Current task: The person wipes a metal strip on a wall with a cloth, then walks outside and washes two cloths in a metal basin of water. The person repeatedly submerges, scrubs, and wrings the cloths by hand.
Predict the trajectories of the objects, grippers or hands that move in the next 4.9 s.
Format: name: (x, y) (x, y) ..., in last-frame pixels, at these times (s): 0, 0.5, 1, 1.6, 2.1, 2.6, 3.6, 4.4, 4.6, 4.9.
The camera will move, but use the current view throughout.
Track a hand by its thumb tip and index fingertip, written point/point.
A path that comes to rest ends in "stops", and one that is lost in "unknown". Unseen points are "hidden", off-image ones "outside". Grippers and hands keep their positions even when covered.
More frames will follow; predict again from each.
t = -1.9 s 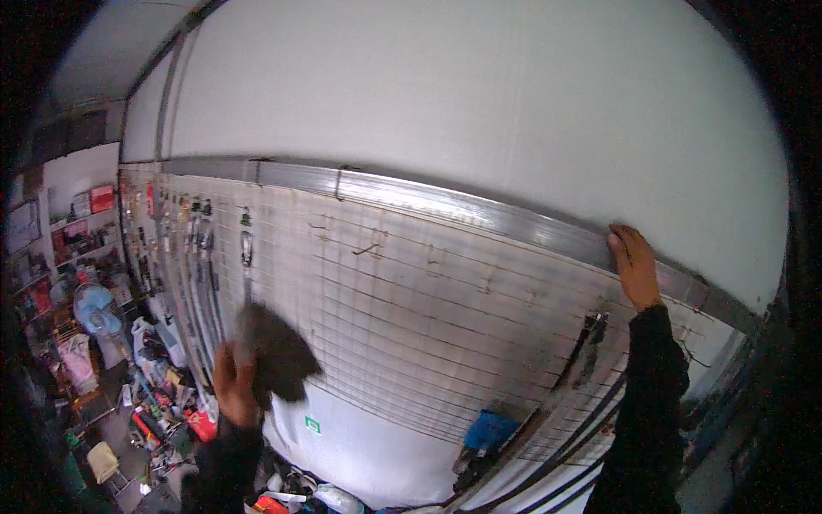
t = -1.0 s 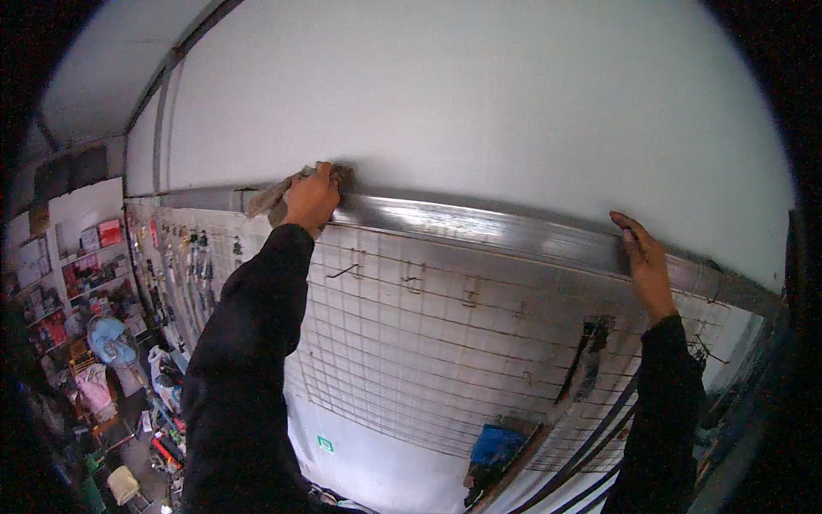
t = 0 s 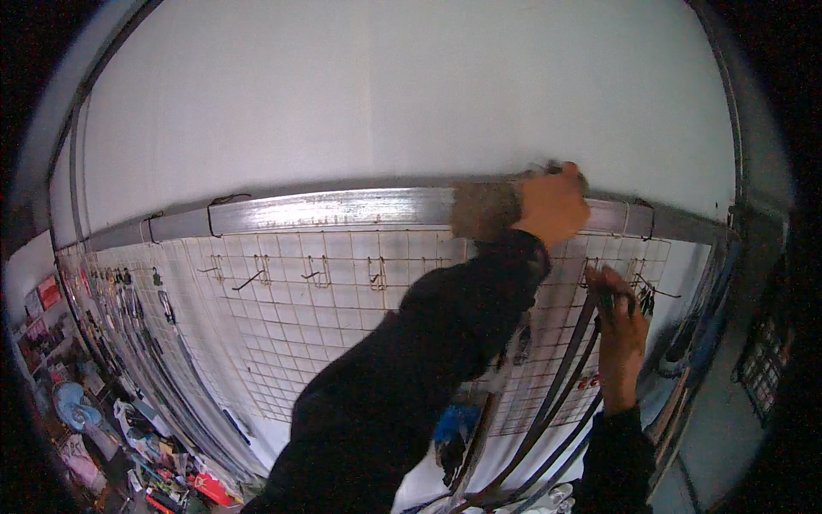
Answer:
gray-brown cloth: (503, 206) (440, 194) (248, 185) (381, 189) (524, 189) (385, 171) (250, 184) (281, 244) (374, 245) (534, 238)
left hand: (574, 202)/(564, 179) (510, 200)/(507, 173) (254, 196)/(246, 178) (454, 191)/(440, 175) (578, 214)/(576, 190) (407, 221)/(398, 208) (216, 159)/(205, 159) (277, 176)/(274, 173) (357, 164)/(372, 162) (531, 161)/(530, 160)
right hand: (623, 298)/(605, 276) (601, 353)/(584, 332) (598, 401)/(586, 383) (613, 446)/(604, 419) (624, 425)/(607, 415) (637, 407)/(613, 407) (670, 360)/(661, 337) (559, 167)/(545, 163) (559, 163)/(544, 159) (577, 158)/(559, 146)

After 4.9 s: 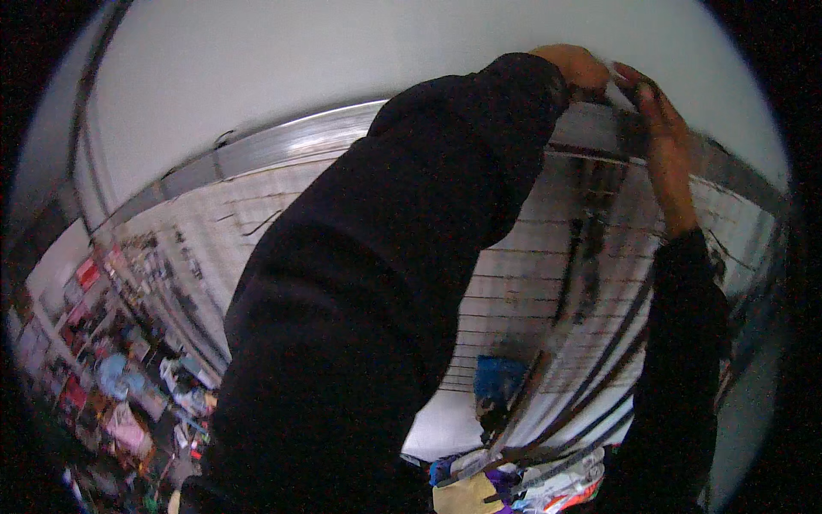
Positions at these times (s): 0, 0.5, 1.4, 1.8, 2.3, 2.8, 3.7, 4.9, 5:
gray-brown cloth: (593, 173) (576, 90) (611, 102) (338, 102) (532, 76) (646, 98) (653, 83) hidden hidden
left hand: (587, 83)/(585, 83) (615, 74)/(592, 95) (619, 101)/(606, 99) (322, 83)/(318, 83) (527, 46)/(519, 43) (647, 78)/(638, 57) (678, 69)/(664, 44) (720, 145)/(691, 120) (710, 129)/(693, 112)
right hand: (646, 77)/(622, 63) (680, 441)/(671, 409) (560, 503)/(556, 487) outside/(566, 512) outside outside outside/(561, 505) outside outside

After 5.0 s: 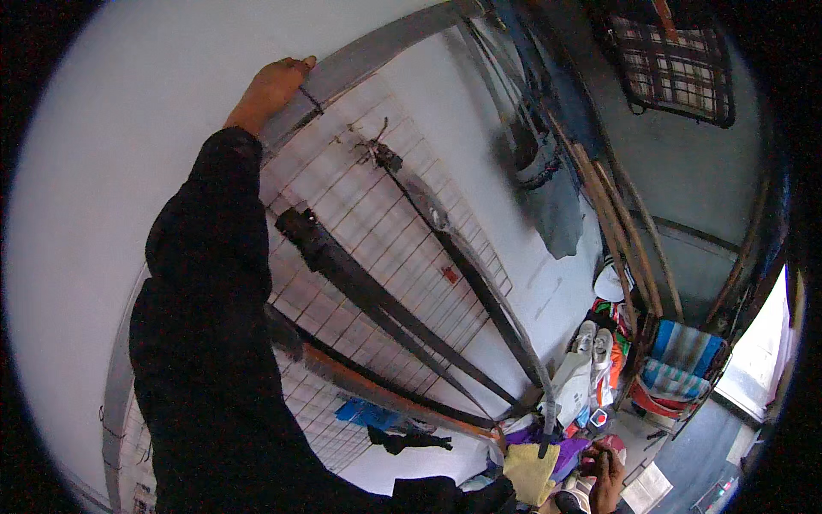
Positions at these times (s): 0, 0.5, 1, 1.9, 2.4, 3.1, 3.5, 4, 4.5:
gray-brown cloth: hidden (199, 118) (193, 463) (309, 509) (184, 444) (183, 440) (162, 440) stops
left hand: (311, 63)/(301, 67) (145, 123)/(137, 123) (134, 442)/(128, 428) (297, 510)/(298, 502) (195, 427)/(185, 428) (191, 430)/(181, 430) (151, 406)/(139, 410) (160, 420)/(147, 418) (160, 416)/(150, 409)
right hand: (600, 457)/(595, 448) (606, 448)/(594, 443) (540, 447)/(530, 441) (465, 486)/(463, 481) (484, 472)/(490, 467) (480, 475)/(482, 469) (476, 475)/(477, 468) (475, 475)/(473, 469) (474, 483)/(471, 475)

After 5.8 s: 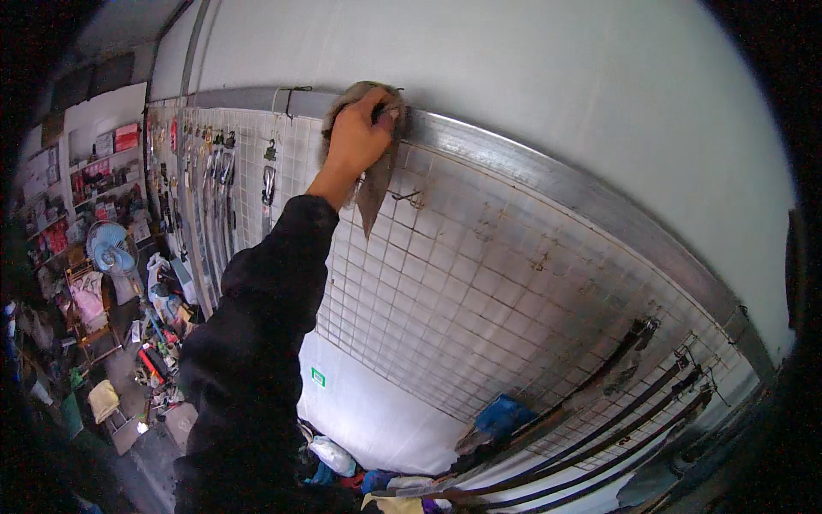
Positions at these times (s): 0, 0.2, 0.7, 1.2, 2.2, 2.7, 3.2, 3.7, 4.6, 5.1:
gray-brown cloth: (379, 144) (375, 122) (589, 212) (576, 180) (702, 276) (731, 304) (706, 308) (537, 169) (295, 433) (332, 465)
left hand: (393, 111)/(389, 99) (439, 118)/(436, 106) (653, 255)/(656, 241) (610, 228)/(618, 215) (709, 319)/(723, 314) (721, 341)/(738, 322) (685, 320)/(682, 309) (519, 153)/(573, 134) (314, 403)/(313, 385) (327, 450)/(322, 449)
right hand: (460, 511)/(456, 502) (459, 512)/(454, 503) outside/(457, 508) outside outside outside outside (555, 496)/(547, 491) (654, 198)/(652, 193) (646, 202)/(649, 186)

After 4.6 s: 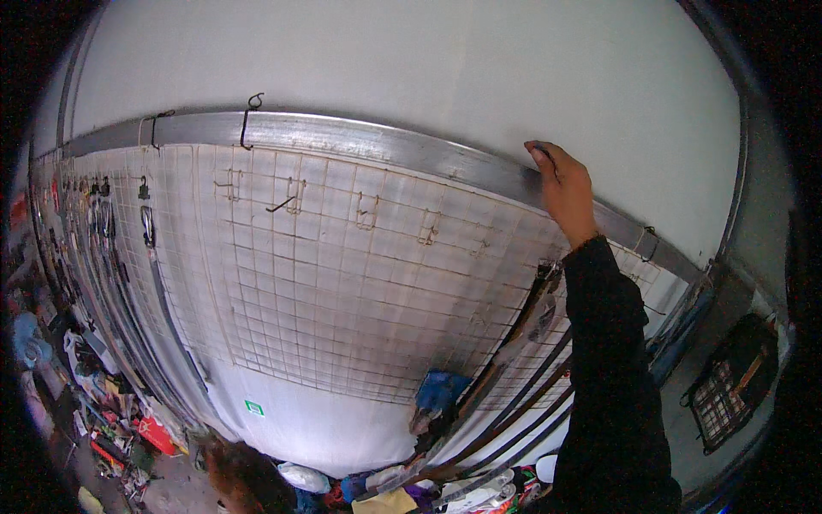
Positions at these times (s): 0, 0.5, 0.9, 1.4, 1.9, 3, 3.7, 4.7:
gray-brown cloth: (261, 478) (308, 491) (342, 497) (388, 507) (343, 455) (290, 255) (282, 281) (307, 429)
left hand: (263, 441)/(254, 424) (297, 479)/(291, 480) (317, 481)/(311, 473) (380, 499)/(376, 492) (333, 437)/(326, 432) (325, 264)/(323, 248) (313, 290)/(313, 275) (268, 390)/(282, 384)
right hand: (537, 151)/(534, 146) (529, 156)/(530, 140) (503, 375)/(479, 378) outside outside outside outside outside/(406, 512)

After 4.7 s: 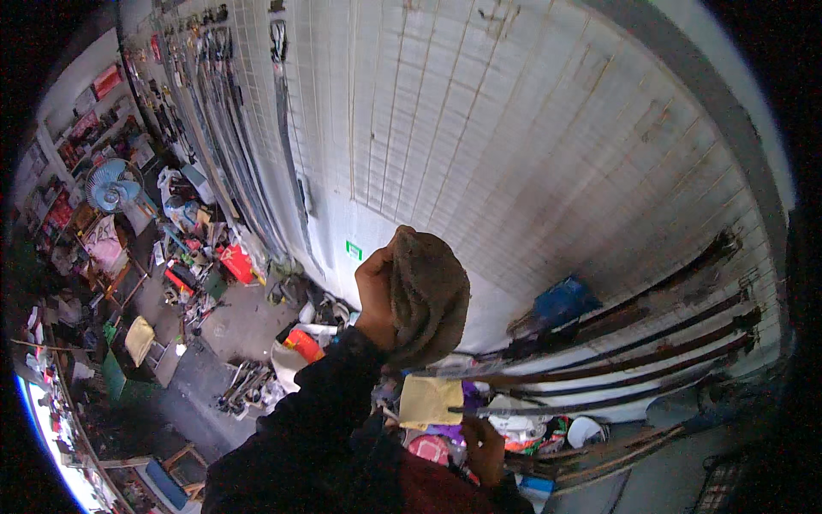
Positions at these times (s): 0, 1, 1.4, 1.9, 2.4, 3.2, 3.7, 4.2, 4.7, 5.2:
gray-brown cloth: (428, 298) (434, 453) (437, 461) (425, 480) outside outside outside outside outside outside
left hand: (396, 239)/(418, 236) (427, 420)/(437, 423) (428, 438)/(430, 442) (408, 485)/(414, 478) outside/(402, 510) outside outside outside outside outside
right hand: (466, 429)/(467, 420) (460, 455)/(455, 454) (462, 462)/(460, 460) (445, 479)/(443, 475) outside outside outside outside outside outside

